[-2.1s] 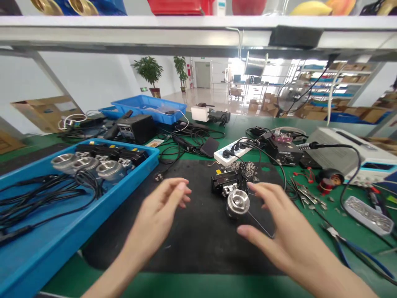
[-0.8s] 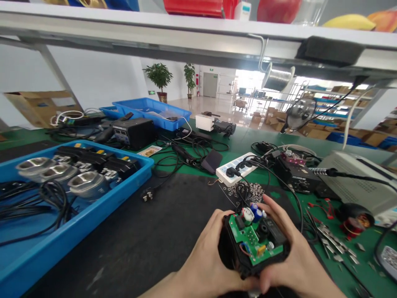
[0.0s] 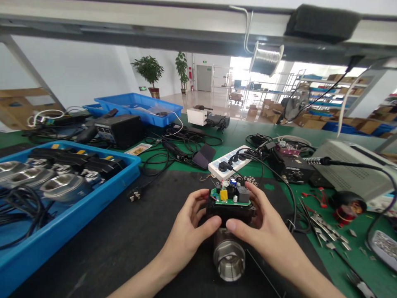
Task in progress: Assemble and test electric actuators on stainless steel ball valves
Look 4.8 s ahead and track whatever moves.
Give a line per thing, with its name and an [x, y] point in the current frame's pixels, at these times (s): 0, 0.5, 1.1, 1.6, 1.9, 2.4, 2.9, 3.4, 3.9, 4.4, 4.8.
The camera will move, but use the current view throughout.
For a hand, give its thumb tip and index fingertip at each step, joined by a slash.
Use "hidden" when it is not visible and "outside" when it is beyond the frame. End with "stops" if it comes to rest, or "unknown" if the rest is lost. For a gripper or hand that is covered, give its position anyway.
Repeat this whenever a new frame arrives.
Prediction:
steel ball valve with black electric actuator: [230, 225] [209, 214] [206, 214] [224, 213] [225, 214] [214, 230] [211, 242] [201, 238] [199, 241] [225, 246] [226, 227]
black power plug with cord: [223, 166] [223, 166] [223, 166] [223, 166] [223, 166] [223, 166] [223, 166] [220, 165] [228, 160] [287, 179] [284, 190]
left hand: [219, 215]/[211, 192] [200, 205]/[210, 190] [206, 201]/[212, 195] [212, 207]/[220, 192] [211, 206]/[217, 193] [220, 227]/[213, 191] [224, 268]/[210, 198] [217, 272]/[206, 199] [216, 265]/[205, 199] [238, 226]/[218, 203] [230, 205]/[222, 197]
right hand: [229, 219]/[244, 184] [226, 227]/[233, 198] [223, 233]/[228, 206] [231, 213]/[239, 196] [229, 214]/[239, 196] [220, 237]/[235, 204] [229, 166]/[231, 160] [217, 170]/[220, 167] [223, 166]/[227, 161] [285, 182]/[289, 176] [284, 203]/[289, 186]

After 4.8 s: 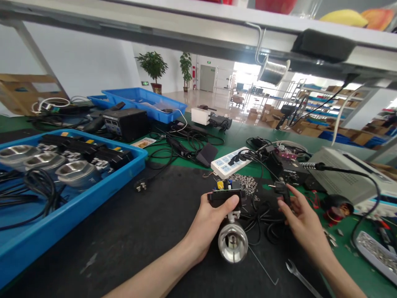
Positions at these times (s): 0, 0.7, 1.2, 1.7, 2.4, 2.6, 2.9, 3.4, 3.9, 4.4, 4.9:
steel ball valve with black electric actuator: [230, 217] [237, 224] [237, 226] [237, 227] [238, 228] [237, 228] [236, 225] [234, 221] [233, 218] [233, 217] [234, 224]
black power plug with cord: [281, 190] [273, 197] stops
left hand: [235, 197]/[225, 192] [244, 210]/[224, 194] [246, 213]/[225, 194] [247, 214]/[225, 194] [247, 215]/[226, 194] [247, 215]/[226, 194] [243, 212]/[225, 195] unknown
right hand: [281, 201]/[286, 186] [275, 206]/[278, 192] stops

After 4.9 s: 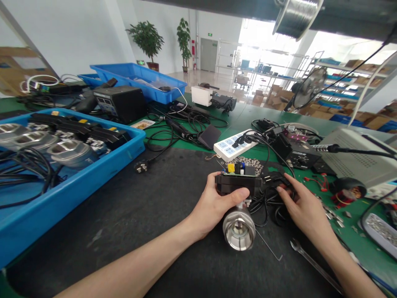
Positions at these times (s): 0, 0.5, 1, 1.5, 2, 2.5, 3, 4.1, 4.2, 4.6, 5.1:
steel ball valve with black electric actuator: [238, 204] [245, 219] [243, 220] [241, 218] [239, 210] [241, 221] [243, 222] [248, 217] stops
left hand: [246, 191]/[229, 176] [261, 215]/[235, 177] [262, 220]/[235, 178] [260, 218]/[234, 177] [249, 201]/[229, 176] [235, 164]/[234, 160] [254, 190]/[250, 187] [255, 188]/[247, 184] [256, 188]/[247, 185] [255, 188]/[245, 183] [254, 187]/[244, 184]
right hand: [279, 188]/[284, 175] [256, 175]/[251, 171] [254, 182]/[250, 180] [253, 185]/[252, 172] [257, 183]/[265, 157] [247, 213]/[257, 179] [252, 215]/[258, 181] [259, 206]/[256, 179] [259, 206]/[256, 178] [260, 206]/[255, 182] [259, 207]/[254, 183]

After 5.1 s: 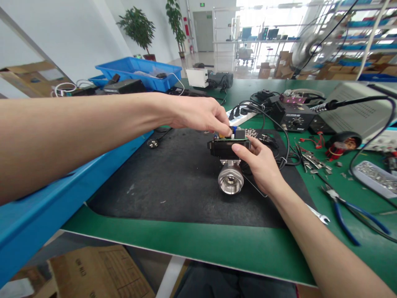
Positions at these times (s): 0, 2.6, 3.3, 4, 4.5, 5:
steel ball valve with black electric actuator: [230, 161] [226, 168] [229, 161] [232, 156] stops
left hand: [230, 135]/[226, 137] [223, 141]/[222, 144] [228, 133]/[219, 136] [235, 131]/[230, 136] stops
right hand: [233, 147]/[236, 137] [224, 161]/[236, 136] [231, 147]/[239, 134] [237, 142]/[237, 135] stops

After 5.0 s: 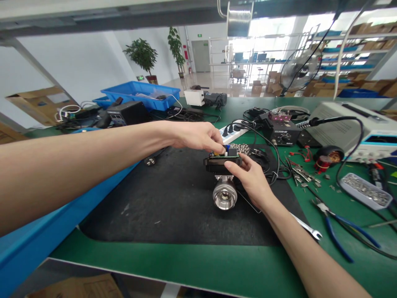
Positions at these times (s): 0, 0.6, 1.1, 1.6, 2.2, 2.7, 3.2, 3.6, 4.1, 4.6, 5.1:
steel ball valve with black electric actuator: [224, 176] [224, 176] [224, 176] [224, 177] [224, 178] [223, 177] [214, 169] stops
black power plug with cord: hidden hidden hidden hidden hidden hidden [260, 154] [248, 133] [219, 132] stops
right hand: [226, 164]/[230, 153] [226, 164]/[229, 154] [226, 164]/[229, 154] [225, 164]/[229, 154] [226, 165]/[231, 153] [228, 162]/[232, 151] [259, 157]/[265, 157] [245, 139]/[248, 136] [216, 132]/[221, 131] [215, 135]/[223, 132] [216, 136]/[222, 133]

